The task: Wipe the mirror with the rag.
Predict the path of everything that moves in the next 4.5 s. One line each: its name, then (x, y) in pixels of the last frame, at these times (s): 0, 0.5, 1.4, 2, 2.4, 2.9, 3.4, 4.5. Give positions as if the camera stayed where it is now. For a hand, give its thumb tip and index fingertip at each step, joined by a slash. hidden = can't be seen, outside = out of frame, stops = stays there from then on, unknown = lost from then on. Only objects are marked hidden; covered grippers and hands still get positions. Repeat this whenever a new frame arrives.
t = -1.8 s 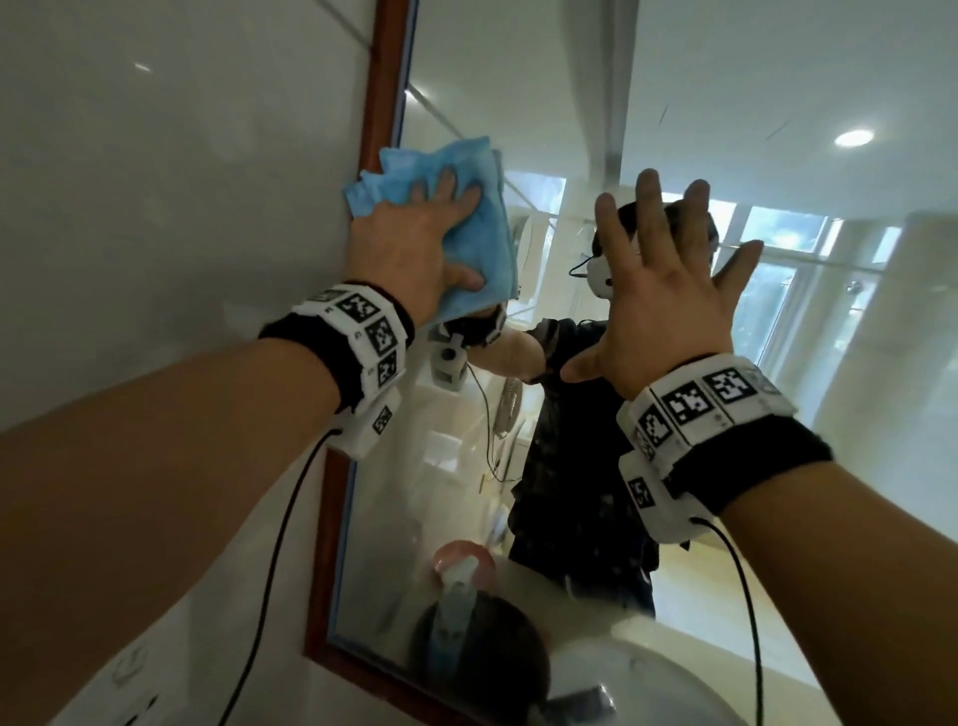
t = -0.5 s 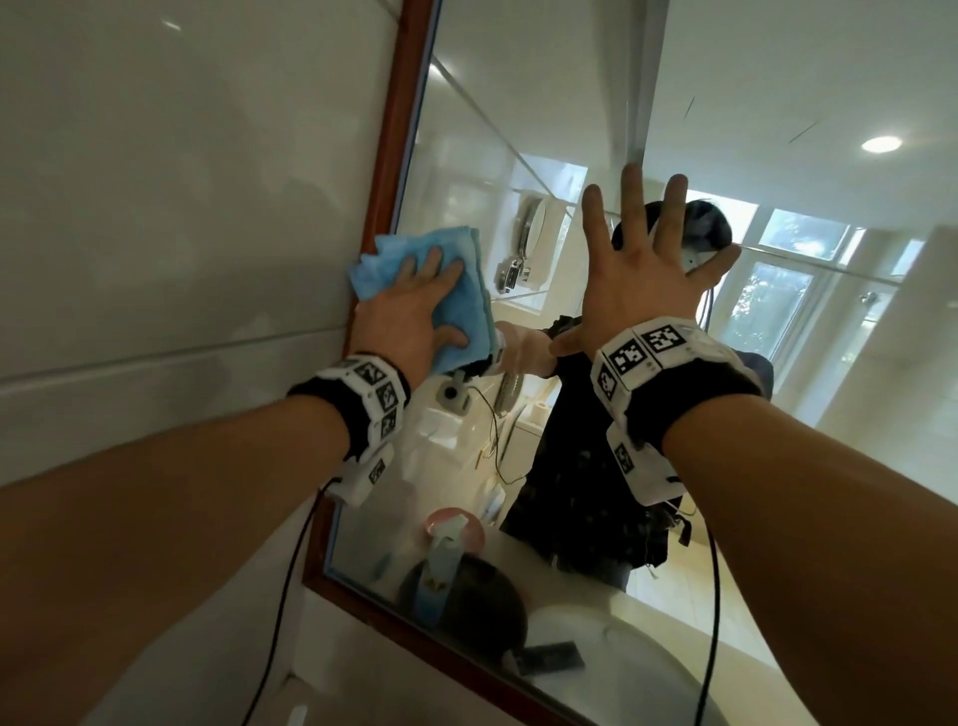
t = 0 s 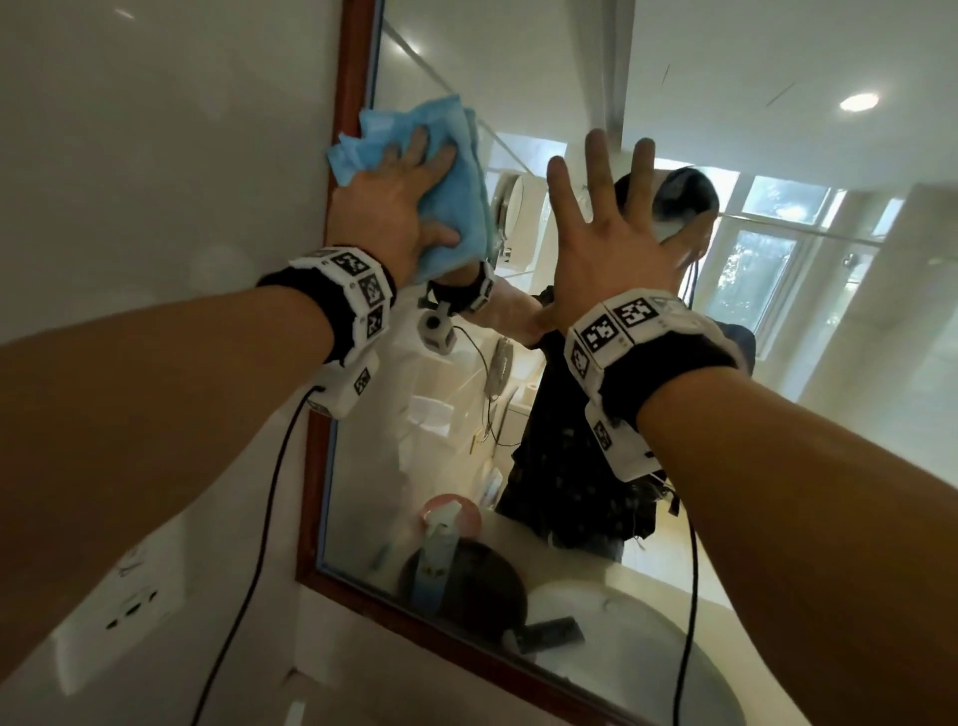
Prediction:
blue rag: (425, 183) (404, 279) (409, 181) (381, 305) (374, 391) (421, 235) (395, 313) (366, 485)
left hand: (453, 230)/(449, 142) (433, 325)/(425, 247) (440, 225)/(434, 136) (410, 343)/(389, 266) (408, 411)/(373, 350) (464, 270)/(451, 189) (431, 348)/(414, 276) (401, 499)/(365, 450)
right hand: (545, 294)/(561, 162) (527, 331)/(558, 174) (498, 372)/(524, 225) (517, 340)/(521, 233) (510, 346)/(519, 235) (495, 378)/(517, 236) (512, 345)/(520, 237) (501, 436)/(491, 350)

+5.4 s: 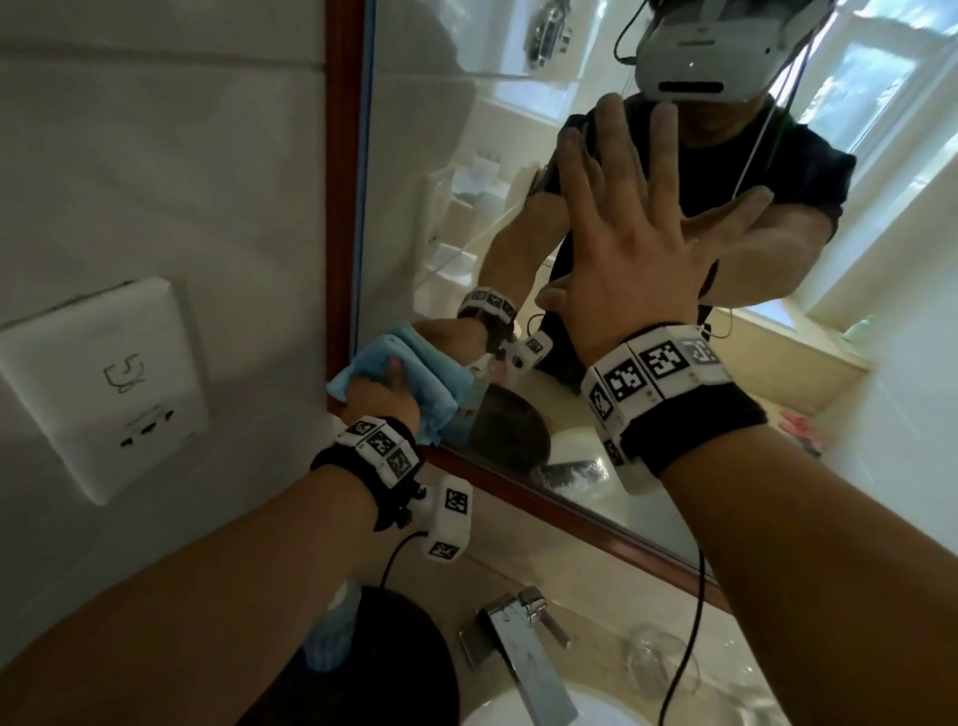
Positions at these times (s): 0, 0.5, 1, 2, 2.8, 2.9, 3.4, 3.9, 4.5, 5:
blue rag: (398, 383) (450, 414) (579, 474) (578, 472) (832, 578) (838, 579) (848, 590) (855, 593) outside outside
left hand: (388, 357)/(373, 382) (436, 390)/(437, 410) (578, 479)/(542, 459) (574, 441)/(545, 470) (807, 533)/(759, 551) (821, 541)/(776, 557) (896, 501)/(941, 382) (845, 498)/outside (919, 530)/outside outside

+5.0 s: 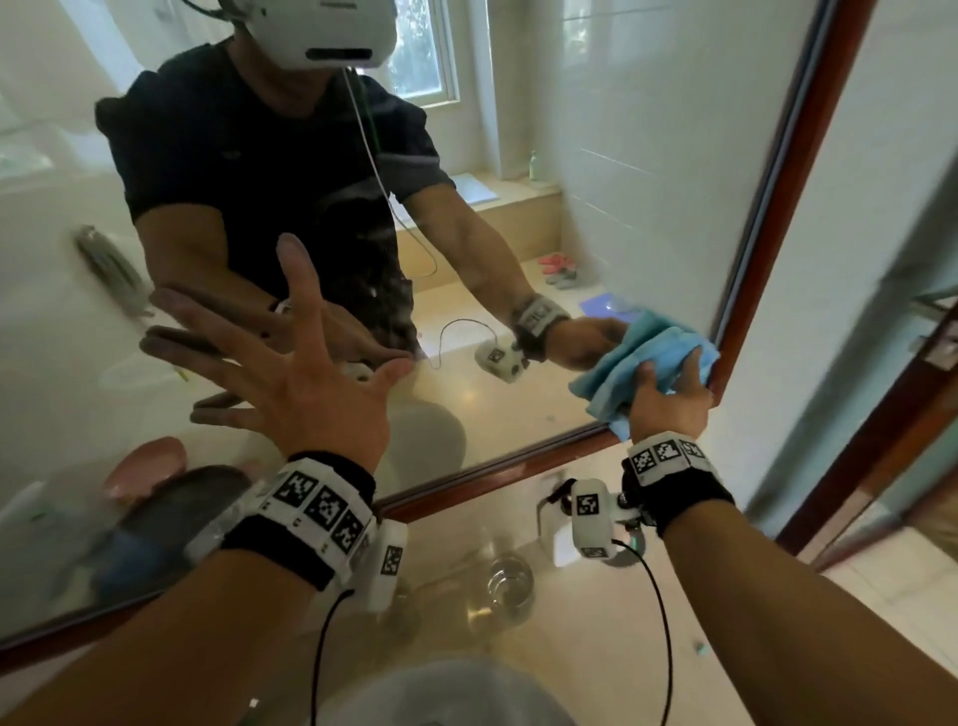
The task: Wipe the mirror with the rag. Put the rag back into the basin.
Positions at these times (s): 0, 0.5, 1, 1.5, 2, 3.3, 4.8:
blue rag: (656, 374) (696, 309) outside (752, 184) (687, 372) outside outside
left hand: (419, 358)/(287, 246) (474, 336)/(364, 211) (491, 255)/(390, 91) (500, 265)/(414, 105) (496, 281)/(427, 132) outside outside
right hand: (650, 359)/(697, 346) (681, 292)/(736, 268) outside (730, 174)/(790, 123) (687, 366)/(716, 338) outside outside

